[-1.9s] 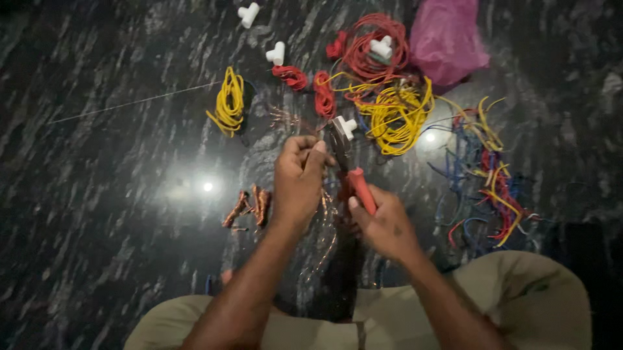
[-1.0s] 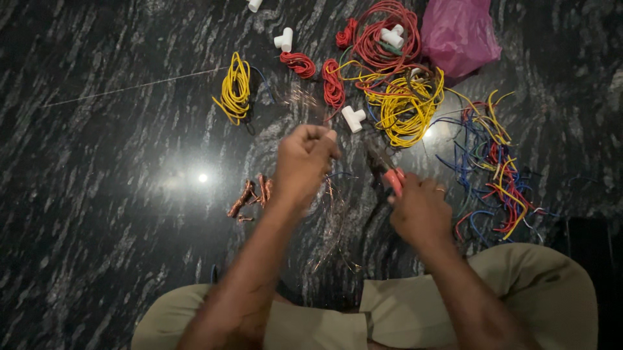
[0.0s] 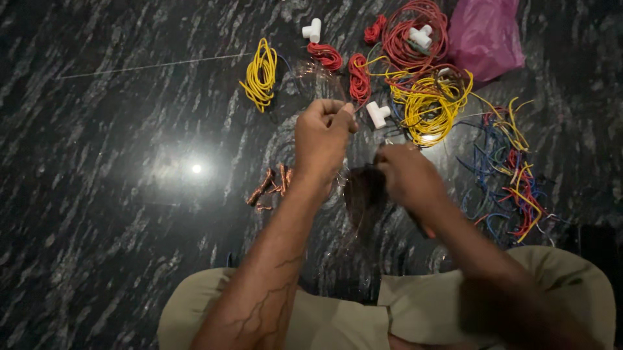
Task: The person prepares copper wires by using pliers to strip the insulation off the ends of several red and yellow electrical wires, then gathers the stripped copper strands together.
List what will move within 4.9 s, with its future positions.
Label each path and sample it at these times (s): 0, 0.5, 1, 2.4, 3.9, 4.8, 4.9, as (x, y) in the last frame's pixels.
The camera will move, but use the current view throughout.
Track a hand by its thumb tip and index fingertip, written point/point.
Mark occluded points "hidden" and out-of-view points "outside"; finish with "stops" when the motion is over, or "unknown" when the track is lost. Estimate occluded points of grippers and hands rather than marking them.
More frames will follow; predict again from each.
red-handled pliers: (421, 222) (407, 176) (401, 163) (402, 159) (394, 187) (398, 168) (399, 164)
blue wire with exposed copper strands: (339, 93) (356, 102) (362, 108) (364, 115) (334, 98) (357, 125) (357, 126)
left hand: (350, 108)/(349, 111) (365, 122)/(361, 125) (369, 130)/(367, 129) (370, 130)/(366, 132) (338, 112)/(338, 114) (352, 139)/(354, 131) (352, 139)/(354, 131)
right hand: (383, 168)/(381, 162) (416, 205)/(432, 196) (407, 186)/(403, 195) (402, 180)/(413, 174) (405, 205)/(401, 191) (401, 188)/(396, 184) (400, 183)/(395, 183)

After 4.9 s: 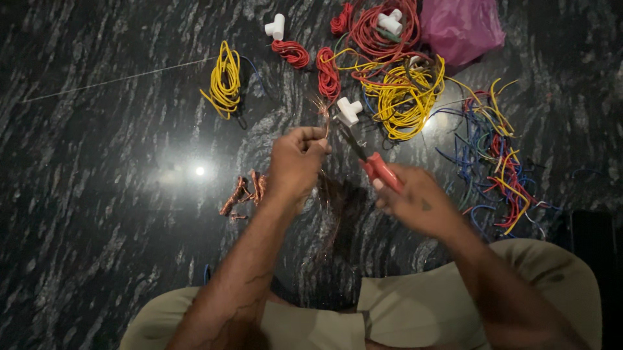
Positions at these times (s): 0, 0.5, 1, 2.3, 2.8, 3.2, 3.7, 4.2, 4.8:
red-handled pliers: (373, 163) (374, 160) (372, 157) (366, 168) (448, 124) (391, 185) (372, 195) (371, 205) (444, 154)
blue wire with exposed copper strands: (327, 127) (328, 128) (328, 129) (325, 129) (342, 147) (281, 117) (299, 120) (309, 125) (321, 125)
left hand: (323, 142)/(325, 133) (325, 144)/(327, 135) (325, 144)/(326, 137) (328, 142)/(328, 137) (345, 157)/(346, 153) (287, 131)/(287, 128) (305, 133)/(304, 128) (315, 139)/(314, 134) (325, 140)/(325, 138)
right hand: (373, 184)/(371, 183) (377, 181)/(378, 174) (382, 178)/(379, 152) (368, 187)/(360, 177) (431, 136)/(428, 136) (409, 214)/(391, 201) (375, 214)/(372, 207) (377, 223)/(380, 233) (459, 190)/(430, 133)

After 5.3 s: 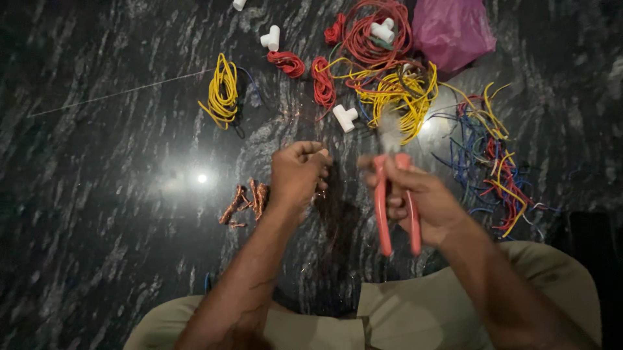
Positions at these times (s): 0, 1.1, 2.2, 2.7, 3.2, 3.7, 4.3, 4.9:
red-handled pliers: (393, 175) (359, 178) (406, 169) (363, 199) (372, 184) (367, 168) (368, 168) (399, 170)
blue wire with exposed copper strands: (321, 138) (322, 136) (284, 121) (303, 128) (317, 134) (324, 140) (328, 142) (271, 122)
left hand: (324, 153)/(324, 147) (327, 147)/(330, 151) (293, 132)/(297, 142) (308, 139)/(310, 142) (321, 147)/(322, 149) (329, 154)/(330, 159) (333, 155)/(335, 161) (277, 135)/(278, 143)
right hand: (390, 160)/(362, 163) (358, 196)/(356, 183) (404, 184)/(408, 198) (368, 222)/(361, 208) (374, 214)/(365, 184) (376, 192)/(371, 159) (373, 188)/(380, 181) (406, 188)/(402, 187)

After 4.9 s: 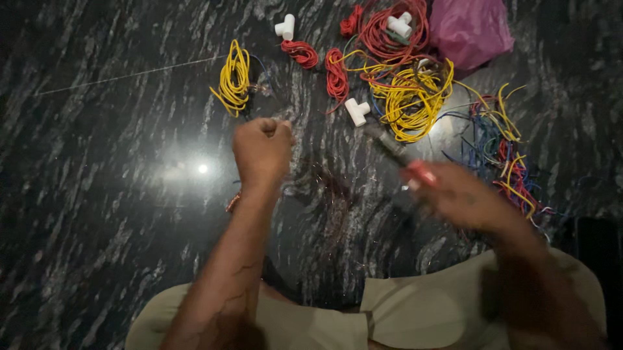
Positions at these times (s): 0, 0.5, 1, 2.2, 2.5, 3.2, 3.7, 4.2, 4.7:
red-handled pliers: (411, 167) (379, 192) (384, 178) (450, 147) (399, 190) (395, 195) (392, 170) (391, 165) (391, 163)
blue wire with exposed copper strands: (283, 112) (306, 120) (338, 135) (273, 101) (293, 105) (312, 118) (343, 139) (349, 136) (353, 136)
left hand: (289, 126)/(290, 134) (313, 132)/(313, 138) (341, 150)/(340, 156) (277, 115)/(281, 124) (294, 118)/(297, 125) (314, 130)/(315, 137) (342, 147)/(342, 151) (349, 145)/(349, 152) (354, 142)/(351, 152)
right hand: (418, 186)/(413, 184) (393, 210)/(385, 200) (393, 204)/(383, 194) (458, 163)/(454, 163) (411, 206)/(405, 199) (425, 217)/(396, 190) (398, 193)/(390, 171) (389, 181)/(400, 179) (388, 176)/(399, 180)

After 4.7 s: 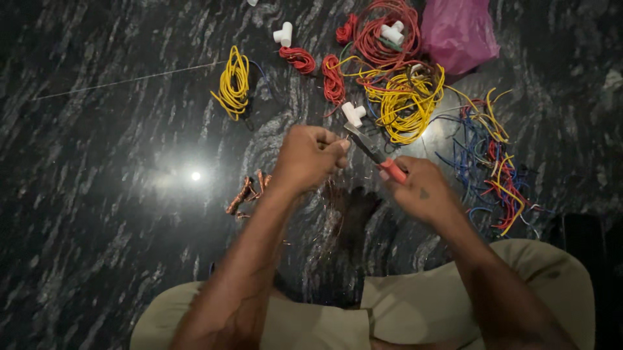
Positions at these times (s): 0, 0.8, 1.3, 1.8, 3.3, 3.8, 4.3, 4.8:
red-handled pliers: (384, 163) (377, 163) (374, 166) (373, 168) (370, 196) (380, 201) (381, 175) (380, 176)
blue wire with exposed copper strands: (347, 137) (348, 139) (341, 135) (342, 135) (273, 98) (285, 101) (339, 136) (342, 144)
left hand: (347, 143)/(345, 153) (346, 151)/(347, 156) (342, 145)/(343, 150) (342, 145)/(344, 151) (277, 107)/(280, 109) (287, 111)/(290, 112) (337, 145)/(337, 149) (342, 150)/(341, 155)
right hand: (381, 176)/(392, 180) (372, 175)/(369, 180) (374, 178)/(368, 172) (370, 179)/(366, 176) (379, 213)/(383, 204) (395, 220)/(385, 203) (380, 194)/(383, 193) (379, 190)/(377, 181)

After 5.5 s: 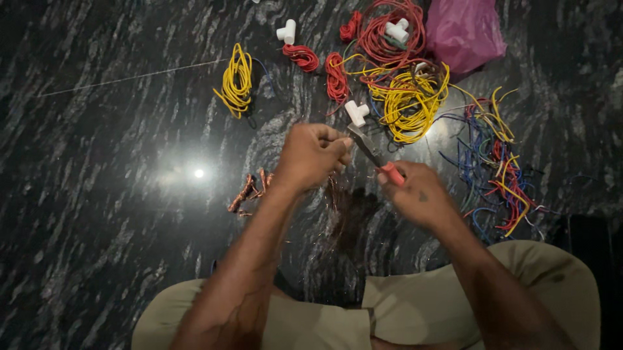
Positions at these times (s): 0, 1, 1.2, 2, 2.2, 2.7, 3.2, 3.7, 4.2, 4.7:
red-handled pliers: (384, 167) (554, 127) (461, 146) (377, 199) (382, 198) (386, 166) (390, 165) (448, 139) (380, 210) (389, 207)
blue wire with exposed copper strands: (349, 138) (335, 146) (280, 104) (284, 101) (290, 102) (338, 133) (345, 136) (295, 118) (276, 99) (272, 96)
left hand: (350, 141)/(348, 147) (332, 154)/(332, 155) (286, 114)/(288, 114) (288, 108)/(289, 109) (293, 110)/(295, 111) (334, 138)/(336, 139) (341, 142)/(340, 143) (304, 128)/(306, 136) (277, 105)/(279, 107) (277, 103)/(280, 106)
right hand: (380, 179)/(383, 174) (537, 120)/(529, 134) (462, 158)/(456, 160) (394, 208)/(386, 201) (410, 211)/(388, 197) (387, 185)/(380, 157) (386, 178)/(394, 177) (442, 147)/(446, 165) (384, 221)/(392, 217) (405, 220)/(398, 214)

